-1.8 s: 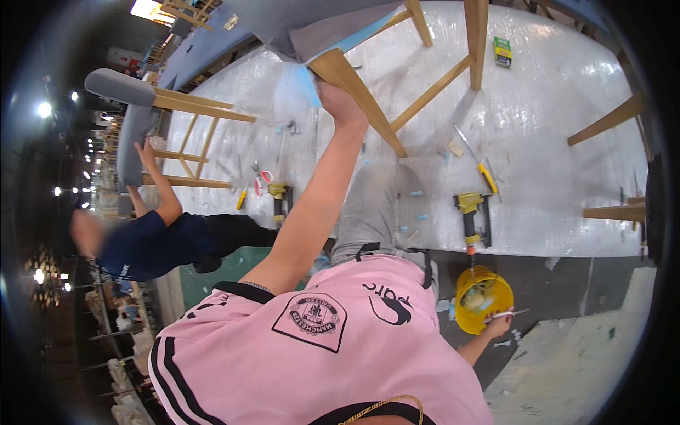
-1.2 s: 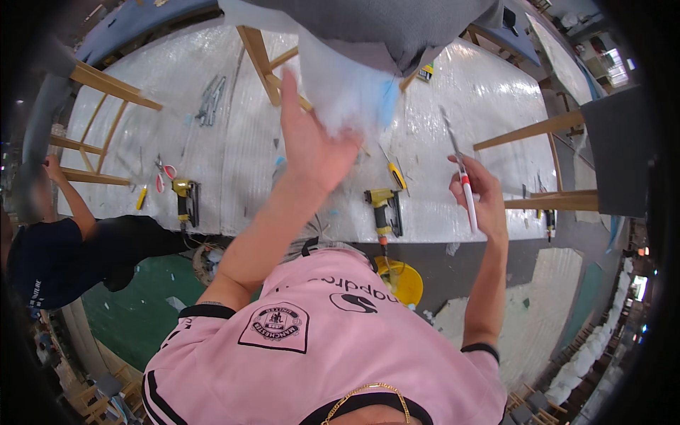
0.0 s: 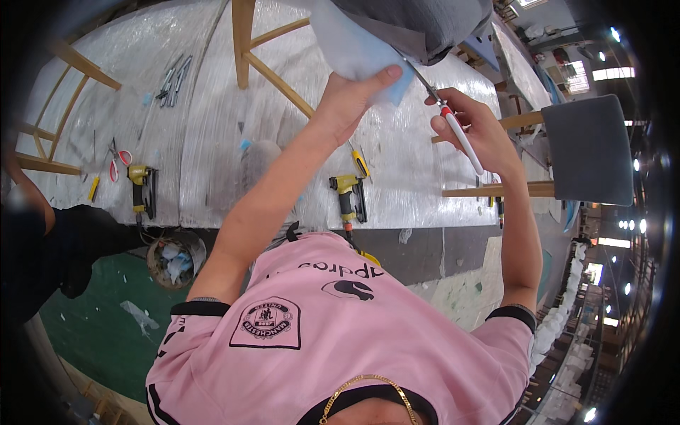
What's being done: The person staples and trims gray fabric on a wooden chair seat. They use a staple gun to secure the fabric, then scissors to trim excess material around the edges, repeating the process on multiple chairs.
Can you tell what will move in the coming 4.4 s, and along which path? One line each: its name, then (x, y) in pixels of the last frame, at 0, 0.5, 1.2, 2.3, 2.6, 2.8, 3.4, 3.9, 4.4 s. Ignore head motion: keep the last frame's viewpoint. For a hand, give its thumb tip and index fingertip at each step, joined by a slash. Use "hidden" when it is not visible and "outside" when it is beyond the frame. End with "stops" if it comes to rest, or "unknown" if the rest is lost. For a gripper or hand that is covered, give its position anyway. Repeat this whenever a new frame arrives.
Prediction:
scissors with red and white handles: (446, 113) (444, 103) (402, 171) (298, 133) (326, 96) (345, 94) (347, 95) (346, 105) (365, 185)
left hand: (401, 70)/(384, 53) (404, 71)/(389, 55) (346, 32)/(357, 37) (374, 58)/(365, 31) (367, 48)/(356, 35) (367, 49)/(358, 38) (370, 49)/(360, 38) (367, 49)/(356, 38) (338, 52)/(302, 37)
right hand: (427, 123)/(433, 107) (424, 115)/(435, 101) (384, 171)/(392, 144) (267, 144)/(302, 107) (297, 95)/(334, 74) (324, 88)/(349, 71) (326, 91)/(346, 74) (326, 99)/(342, 84) (354, 185)/(364, 174)

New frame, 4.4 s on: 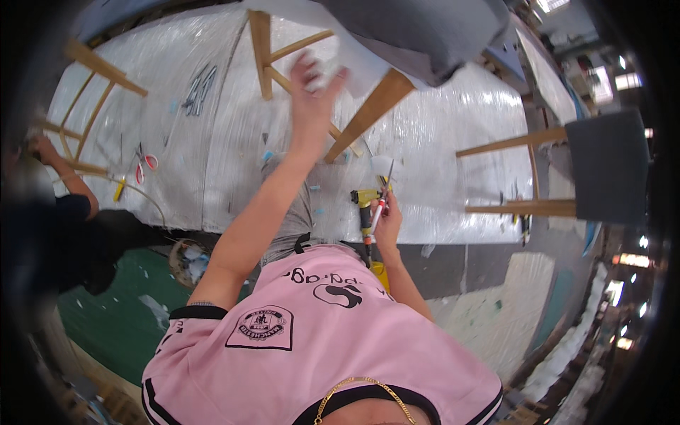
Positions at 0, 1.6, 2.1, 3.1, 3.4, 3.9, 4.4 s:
wooden chair with gray fabric seat: (382, 42) outside (457, 16) (451, 13) stops
scissors with red and white handles: (381, 201) (415, 283) (534, 127) (541, 84) (540, 80) (541, 67) (540, 62)
left hand: (345, 73)/(312, 56) outside outside stops
right hand: (371, 200)/(381, 190) (414, 275)/(417, 283) (525, 123)/(519, 118) (532, 79)/(526, 79) (530, 75)/(524, 78) (529, 65)/(528, 67) (528, 60)/(531, 66)

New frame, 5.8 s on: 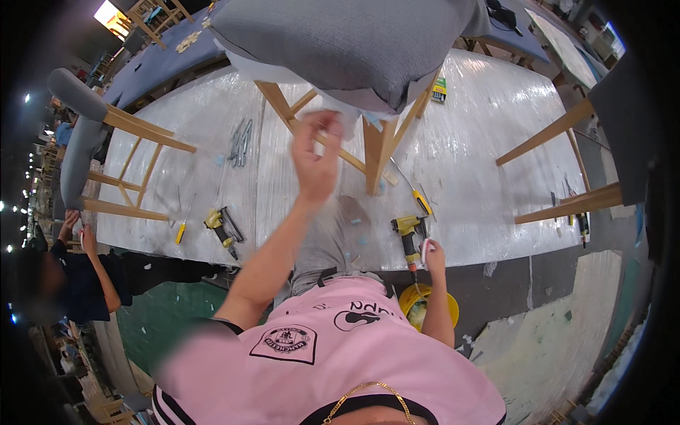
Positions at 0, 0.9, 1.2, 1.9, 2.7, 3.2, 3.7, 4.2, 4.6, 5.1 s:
wooden chair with gray fabric seat: (351, 69) (351, 69) (351, 69) (376, 35) (383, 33) (383, 32) (391, 28) stops
scissors with red and white handles: (426, 246) (446, 251) (464, 239) hidden hidden hidden hidden hidden hidden hidden
left hand: (336, 123)/(333, 108) (346, 198)/(336, 200) (312, 62)/(307, 50) outside outside outside outside outside outside outside
right hand: (422, 243)/(428, 242) (438, 248)/(451, 244) (444, 237)/(455, 233) (439, 39)/(428, 39) (437, 26)/(434, 29) (425, 23)/(419, 28) (428, 14)/(424, 13) (438, 4)/(433, 8) (435, 9)/(434, 14) (445, 18)/(440, 26)

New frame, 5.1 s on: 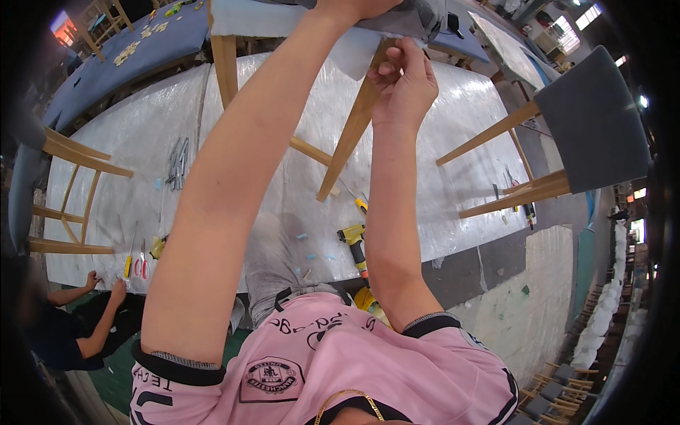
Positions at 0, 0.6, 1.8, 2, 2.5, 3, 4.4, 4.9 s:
wooden chair with gray fabric seat: (351, 48) (324, 65) (269, 69) (271, 70) (293, 53) (279, 42) (254, 53) (318, 51)
scissors with red and white handles: hidden (399, 255) (399, 255) (399, 255) (399, 255) (399, 255) (398, 246) (413, 241)
left hand: outside (362, 7)/(372, 8) (223, 137)/(214, 144) (228, 150)/(220, 157) (245, 92)/(208, 77) (207, 72)/(161, 56) (155, 148)/(153, 133) (279, 133)/(268, 113)
right hand: (409, 40)/(401, 47) (360, 124)/(378, 116) (239, 128)/(237, 154) (239, 143)/(238, 167) (376, 87)/(364, 86) (363, 53)/(369, 46) (389, 251)/(397, 254) (398, 242)/(407, 238)

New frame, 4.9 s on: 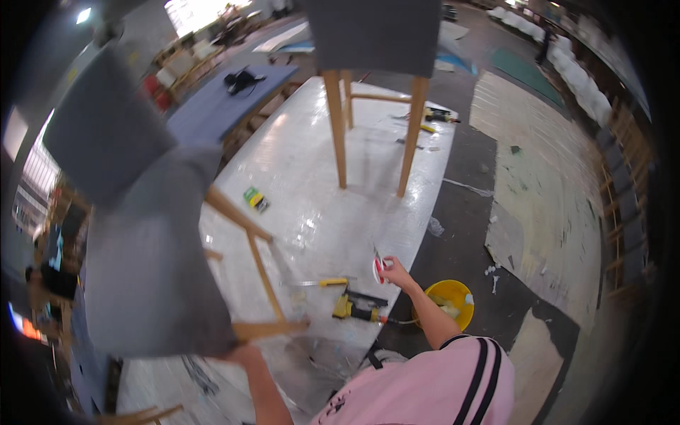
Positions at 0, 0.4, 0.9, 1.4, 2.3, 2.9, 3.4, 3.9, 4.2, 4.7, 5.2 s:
wooden chair with gray fabric seat: (170, 250) (201, 283) (200, 288) (201, 290) (196, 290) (197, 292) (198, 292) (195, 292) (197, 287) (189, 259) (178, 262)
scissors with red and white handles: (379, 266) (325, 315) (276, 376) (252, 375) (258, 361) (262, 348) (270, 341) (277, 330) (289, 320) (368, 261) (368, 266)
left hand: (201, 324)/(191, 313) (221, 315)/(217, 288) (241, 302)/(238, 289) (242, 304)/(245, 296) (243, 300)/(246, 293) (242, 300)/(246, 296) (241, 300)/(247, 298) (241, 300)/(250, 303) (246, 298)/(248, 296) (245, 318)/(234, 306) (127, 335)/(130, 320)
right hand: (378, 274)/(383, 261) (336, 300)/(336, 289) (295, 355)/(281, 322) (270, 346)/(264, 308) (272, 346)/(270, 318) (268, 342)/(269, 313) (269, 342)/(274, 319) (270, 336)/(273, 315) (279, 331)/(278, 311) (364, 267)/(367, 252) (285, 256)/(278, 274)

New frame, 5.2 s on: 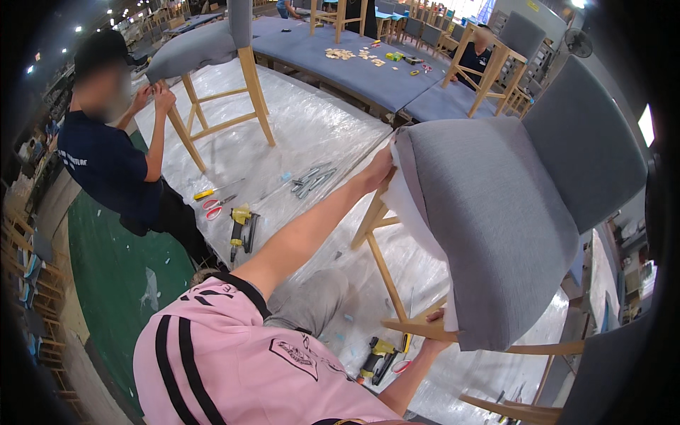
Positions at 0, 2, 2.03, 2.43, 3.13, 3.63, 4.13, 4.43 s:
wooden chair with gray fabric seat: (478, 223) (478, 199) (481, 200) (497, 194) (483, 168) (461, 158) (456, 148) (464, 142)
left hand: (399, 137)/(410, 140) (361, 80)/(360, 76) (365, 80)/(357, 71) (593, 208)/(600, 174) (543, 240)/(583, 226) (545, 245)/(582, 234) (571, 236)/(580, 208) (575, 229)/(580, 200)
right hand: (461, 323)/(442, 311) (520, 253)/(517, 230) (521, 251)/(519, 228) (535, 231)/(529, 211) (526, 231)/(531, 213) (533, 240)/(540, 224) (537, 232)/(537, 206) (535, 233)/(528, 210)

